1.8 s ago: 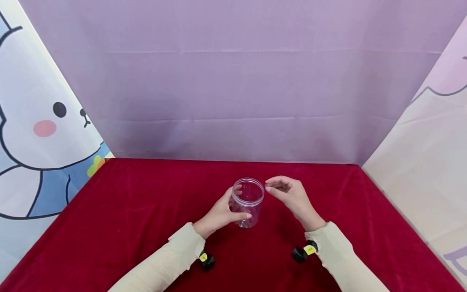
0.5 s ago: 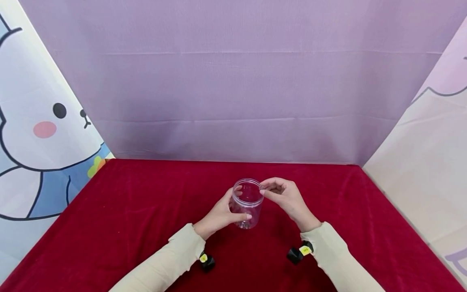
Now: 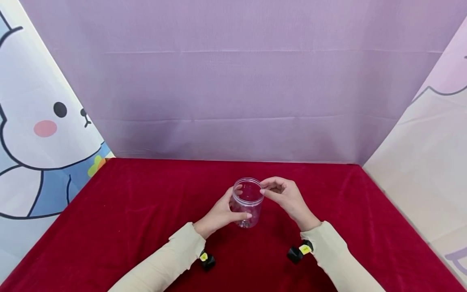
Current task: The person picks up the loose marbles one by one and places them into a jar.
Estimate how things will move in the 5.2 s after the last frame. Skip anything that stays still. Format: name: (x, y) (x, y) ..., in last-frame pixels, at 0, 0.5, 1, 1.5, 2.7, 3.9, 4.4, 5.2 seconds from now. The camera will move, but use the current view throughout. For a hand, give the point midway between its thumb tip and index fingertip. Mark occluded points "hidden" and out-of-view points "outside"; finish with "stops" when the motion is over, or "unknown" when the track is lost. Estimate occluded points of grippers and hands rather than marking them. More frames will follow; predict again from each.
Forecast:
right hand: (260, 189) (260, 189) (263, 188) (269, 189) (288, 191) (297, 197) (297, 200) (296, 202)

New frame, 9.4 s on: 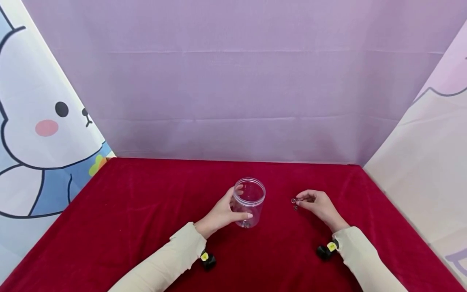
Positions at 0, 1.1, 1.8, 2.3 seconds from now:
small clear glass marble: (298, 200) (286, 197) (279, 193) (272, 188)
right hand: (296, 201) (283, 199) (276, 193) (270, 189)

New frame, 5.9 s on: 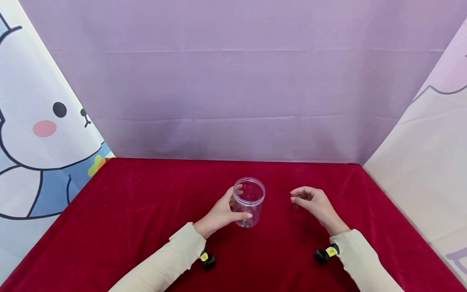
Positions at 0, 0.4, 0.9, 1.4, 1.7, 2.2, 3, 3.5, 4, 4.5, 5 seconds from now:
small clear glass marble: (295, 208) (295, 208) (295, 208) (295, 207) (295, 207) (296, 207) (296, 206) (296, 205) (293, 203) (288, 200) (282, 199)
right hand: (291, 198) (293, 201) (293, 205) (292, 207) (292, 207) (292, 208) (292, 206) (292, 206) (290, 204) (286, 201) (279, 201)

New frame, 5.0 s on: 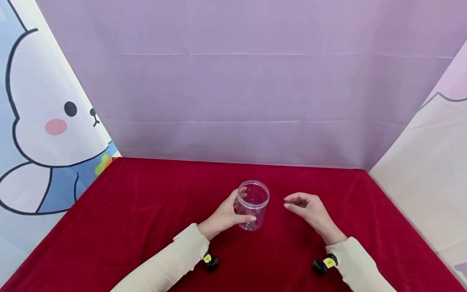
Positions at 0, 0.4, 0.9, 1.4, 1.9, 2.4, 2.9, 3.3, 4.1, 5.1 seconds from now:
small clear glass marble: (287, 203) (283, 200) (280, 197) (273, 193) (267, 191) hidden hidden hidden hidden hidden
right hand: (283, 204) (280, 201) (277, 198) (271, 194) (264, 192) (263, 194) (267, 193) (272, 196) (286, 196) (296, 201)

